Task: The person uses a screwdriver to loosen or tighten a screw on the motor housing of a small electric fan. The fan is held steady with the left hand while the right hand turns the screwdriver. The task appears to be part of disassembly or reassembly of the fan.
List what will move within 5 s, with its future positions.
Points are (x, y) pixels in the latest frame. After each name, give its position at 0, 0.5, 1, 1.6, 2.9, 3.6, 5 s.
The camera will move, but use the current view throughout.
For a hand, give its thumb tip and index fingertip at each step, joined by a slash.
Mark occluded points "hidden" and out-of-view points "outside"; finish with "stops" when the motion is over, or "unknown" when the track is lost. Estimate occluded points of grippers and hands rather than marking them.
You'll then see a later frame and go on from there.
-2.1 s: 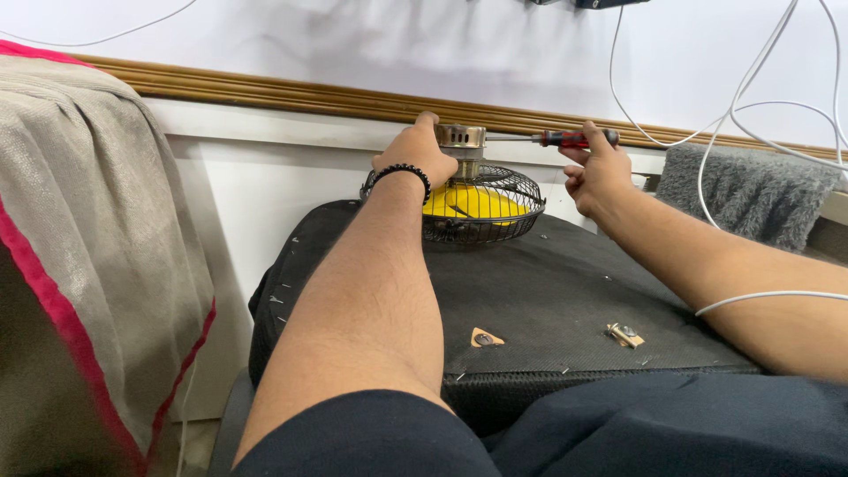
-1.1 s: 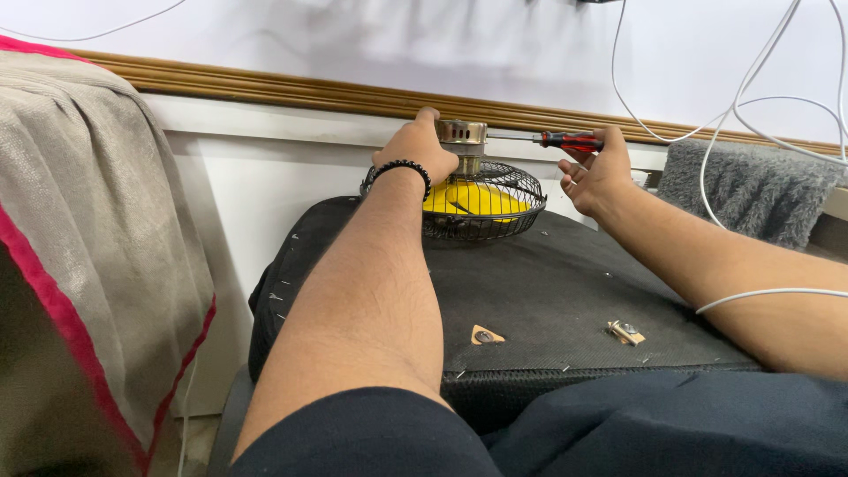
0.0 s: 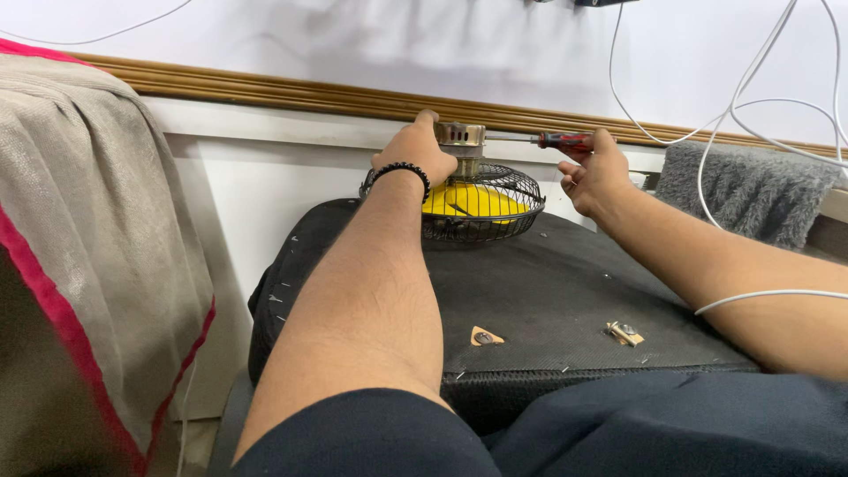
right hand: (589, 135)/(580, 141) (592, 139)/(581, 142) (587, 125)/(584, 144) (596, 130)/(586, 148) (589, 119)/(591, 126) stops

